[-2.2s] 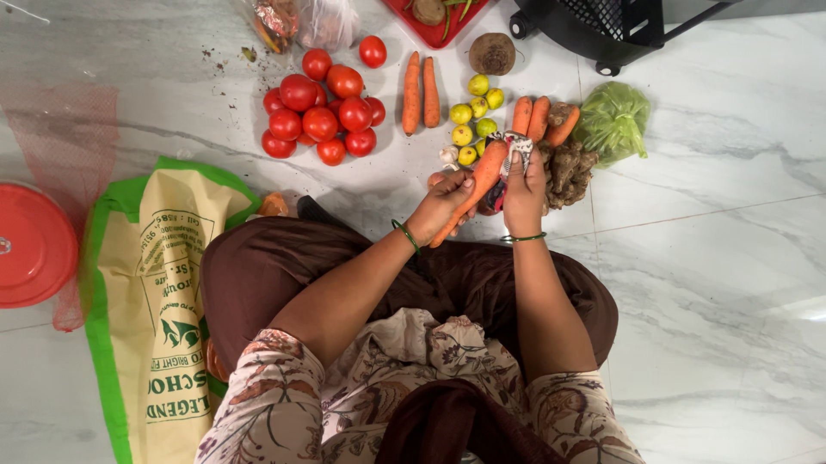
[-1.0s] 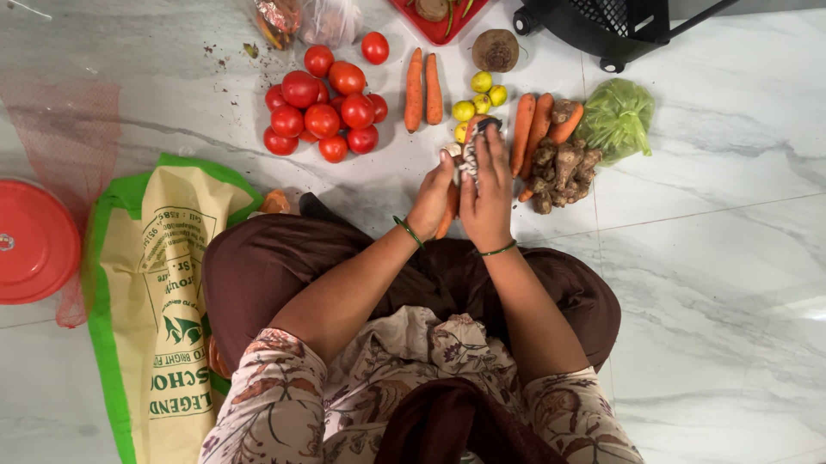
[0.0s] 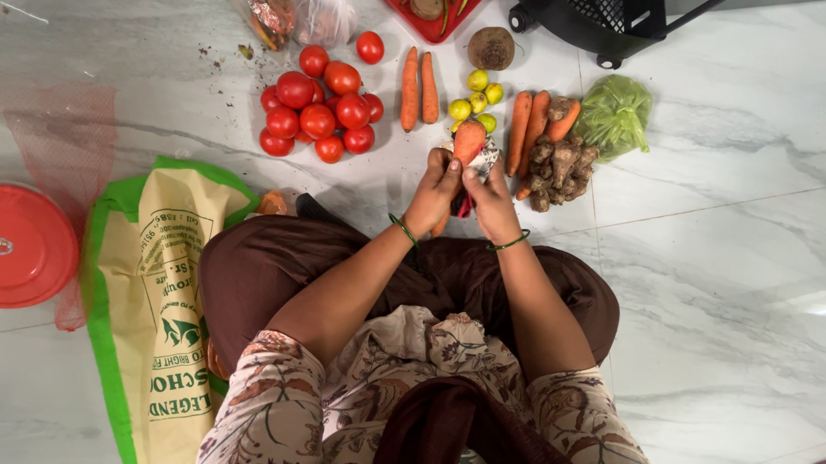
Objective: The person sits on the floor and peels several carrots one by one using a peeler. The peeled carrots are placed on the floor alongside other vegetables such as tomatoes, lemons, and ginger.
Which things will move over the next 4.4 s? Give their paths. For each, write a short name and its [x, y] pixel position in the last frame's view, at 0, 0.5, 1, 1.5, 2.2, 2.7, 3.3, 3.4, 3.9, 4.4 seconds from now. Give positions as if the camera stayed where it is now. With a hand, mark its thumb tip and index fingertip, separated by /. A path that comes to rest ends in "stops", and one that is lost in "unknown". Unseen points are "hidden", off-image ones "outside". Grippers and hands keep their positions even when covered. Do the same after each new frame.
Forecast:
large thick carrot: [458, 165] [473, 185] [474, 176] [476, 166] [512, 170] [462, 137] [479, 178] [488, 176] [497, 186] [482, 187]
patterned cloth: [480, 165] [492, 163] [478, 172] [501, 135] [560, 126] [464, 144] [495, 137] [513, 131] [547, 134] [527, 124]
left hand: [457, 163]/[458, 167] [459, 159]/[446, 152] [457, 186]/[467, 135] [462, 158]/[472, 163] [487, 178]/[494, 187] [455, 164]/[473, 171] [464, 163]/[475, 190] [473, 171]/[481, 199] [478, 180]/[496, 205] [471, 168]/[491, 180]
right hand: [473, 170]/[474, 147] [475, 168]/[474, 150] [474, 186]/[482, 154] [491, 159]/[500, 128] [563, 139]/[564, 115] [468, 167]/[459, 145] [488, 164]/[484, 146] [508, 156]/[506, 136] [555, 140]/[552, 121] [520, 149]/[527, 122]

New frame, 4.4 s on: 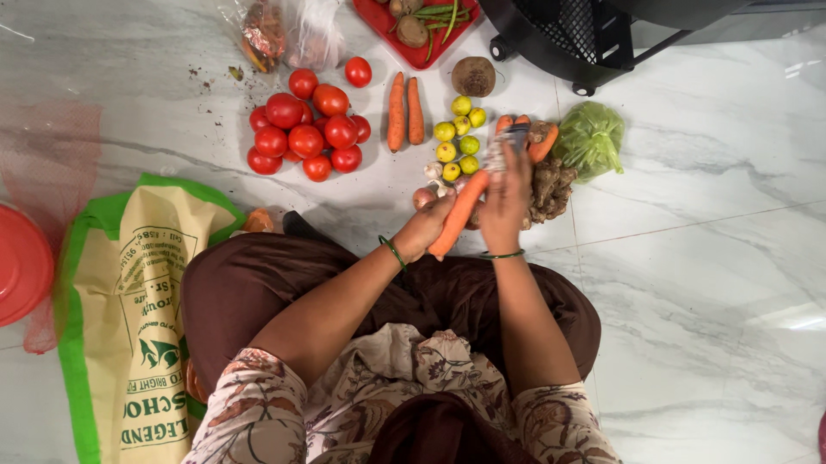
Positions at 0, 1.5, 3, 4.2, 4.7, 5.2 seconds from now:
large thick carrot: [463, 209] [467, 204] [460, 191] [463, 200] [470, 190] [454, 166]
patterned cloth: [503, 150] [511, 158] [488, 159] [502, 160] [486, 193] [462, 178]
left hand: [452, 190]/[471, 202] [465, 198]/[464, 218] [455, 199]/[455, 209] [475, 223]/[466, 185] [465, 206]/[467, 194] [427, 178]/[446, 175]
right hand: [498, 172]/[504, 148] [521, 165]/[513, 148] [478, 174]/[478, 159] [509, 164]/[510, 157] [515, 172]/[491, 164] [452, 192]/[461, 173]

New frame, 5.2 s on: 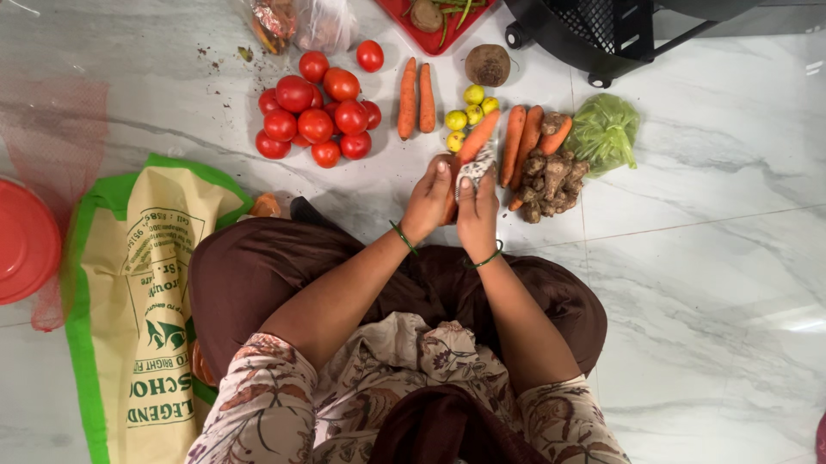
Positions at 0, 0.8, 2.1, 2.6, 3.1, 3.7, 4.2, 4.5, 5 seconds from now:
large thick carrot: [469, 155] [445, 140] [455, 156] [467, 211] [488, 207] [452, 188] [474, 155] [472, 188] [494, 200]
patterned cloth: [476, 168] [430, 173] [464, 179] [478, 180] [529, 154] [449, 152] [458, 159] [499, 148] [531, 169]
left hand: [441, 166]/[459, 163] [393, 148]/[446, 151] [451, 161]/[450, 129] [455, 171]/[434, 173] [475, 199]/[464, 217] [429, 159]/[460, 191] [442, 168]/[462, 193] [479, 199]/[477, 180] [489, 215]/[490, 211]
right hand: [466, 182]/[475, 162] [429, 205]/[430, 172] [448, 198]/[452, 175] [480, 182]/[472, 183] [562, 156]/[541, 145] [452, 175]/[449, 158] [456, 186]/[455, 165] [495, 164]/[499, 145] [559, 162]/[528, 150]

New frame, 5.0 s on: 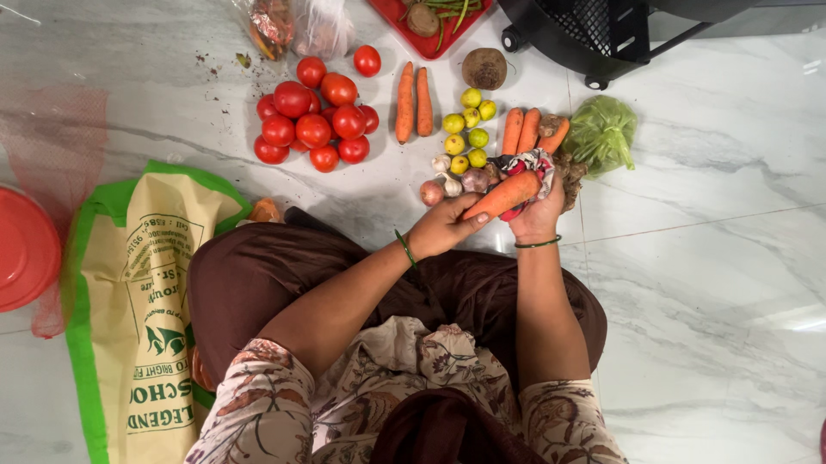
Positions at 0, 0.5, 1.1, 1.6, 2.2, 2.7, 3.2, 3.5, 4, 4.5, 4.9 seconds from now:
large thick carrot: [493, 201] [475, 187] [446, 179] [432, 150] [449, 191] [441, 183] [446, 175] [465, 183] [471, 198] [459, 172] [447, 197]
patterned cloth: [529, 170] [507, 152] [450, 159] [429, 187] [467, 157] [450, 154] [439, 172] [484, 162] [498, 189] [472, 179] [463, 194]
left hand: [488, 216]/[489, 212] [468, 187]/[475, 196] [432, 168]/[450, 166] [391, 144]/[439, 141] [420, 152]/[464, 181] [406, 149]/[459, 159] [415, 154]/[450, 185] [471, 184]/[476, 195] [471, 192]/[478, 197] [454, 175]/[449, 147] [448, 161]/[444, 130]
right hand: [557, 162]/[527, 151] [515, 164]/[526, 137] [448, 189]/[441, 165] [432, 211]/[424, 197] [482, 175]/[465, 157] [457, 184]/[446, 158] [440, 195]/[438, 180] [486, 172]/[490, 157] [527, 160]/[507, 156] [456, 185]/[473, 159] [443, 202]/[447, 180]

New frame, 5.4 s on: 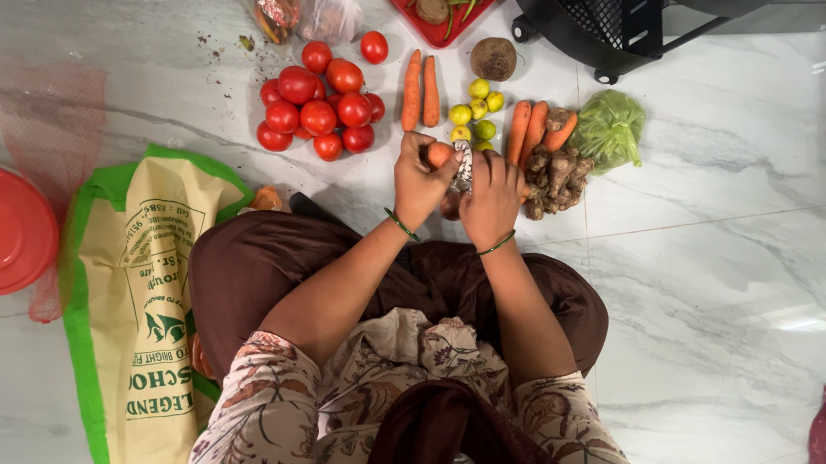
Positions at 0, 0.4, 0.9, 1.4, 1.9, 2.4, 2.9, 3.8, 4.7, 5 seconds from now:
large thick carrot: [441, 156] [500, 149] [487, 179] [498, 186] [502, 196] [467, 155] [441, 118] [421, 98] [403, 104] [403, 104]
patterned cloth: [463, 166] [459, 167] [513, 165] [557, 170] [541, 148] [464, 142] [449, 193] [423, 173] [446, 166] [466, 194]
left hand: [458, 155]/[436, 147] [451, 154]/[454, 174] [466, 167]/[462, 183] [464, 168]/[470, 186] [495, 207]/[493, 207] [459, 168]/[467, 173] [439, 149]/[444, 146] [416, 138]/[404, 122] [445, 156]/[439, 143] [471, 181]/[481, 155]
right hand: [473, 188]/[476, 149] [466, 173]/[469, 145] [508, 163]/[522, 150] [558, 156]/[563, 156] [543, 146]/[546, 132] [468, 179]/[471, 150] [456, 175]/[454, 179] [419, 184]/[426, 145] [449, 173]/[456, 148] [471, 179]/[473, 165]

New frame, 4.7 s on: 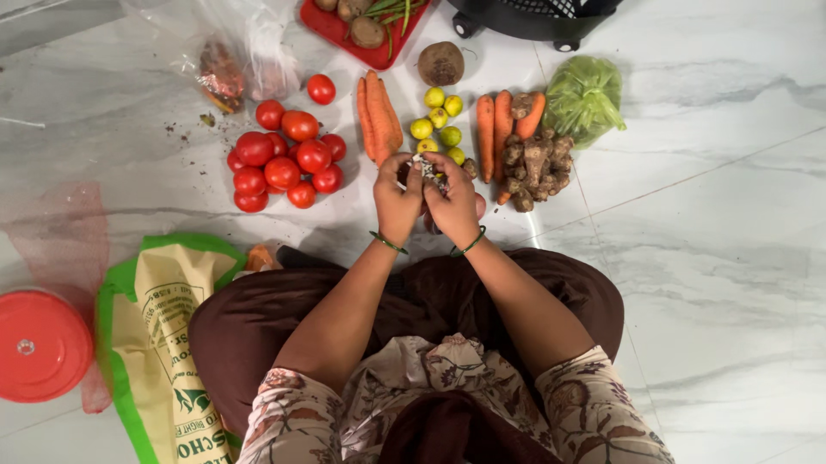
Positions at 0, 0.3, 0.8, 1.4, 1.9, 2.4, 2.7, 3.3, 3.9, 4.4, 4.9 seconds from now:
patterned cloth: [423, 174] [451, 195] [491, 220] [474, 195] [471, 214] [475, 215] [521, 180] [400, 182] [428, 182] [471, 193] [408, 173]
slender carrot: [485, 138] [485, 138] [485, 138] [485, 138] [481, 125] [488, 123] [468, 127] [424, 180] [418, 199] [434, 203] [395, 191]
left hand: [419, 165]/[411, 154] [450, 183]/[451, 155] [484, 209]/[490, 183] [459, 171]/[468, 148] [486, 139]/[469, 126] [488, 143]/[475, 125] [467, 141]/[464, 117] [392, 183]/[419, 199] [420, 207]/[413, 185] [430, 213]/[423, 192] [405, 202]/[392, 182]
right hand: [428, 180]/[427, 155] [456, 178]/[455, 163] [496, 208]/[497, 180] [480, 184]/[487, 164] [478, 178]/[473, 168] [485, 183]/[482, 163] [533, 175]/[532, 145] [406, 220]/[397, 194] [439, 173]/[434, 169] [492, 149]/[477, 143] [412, 187]/[404, 158]

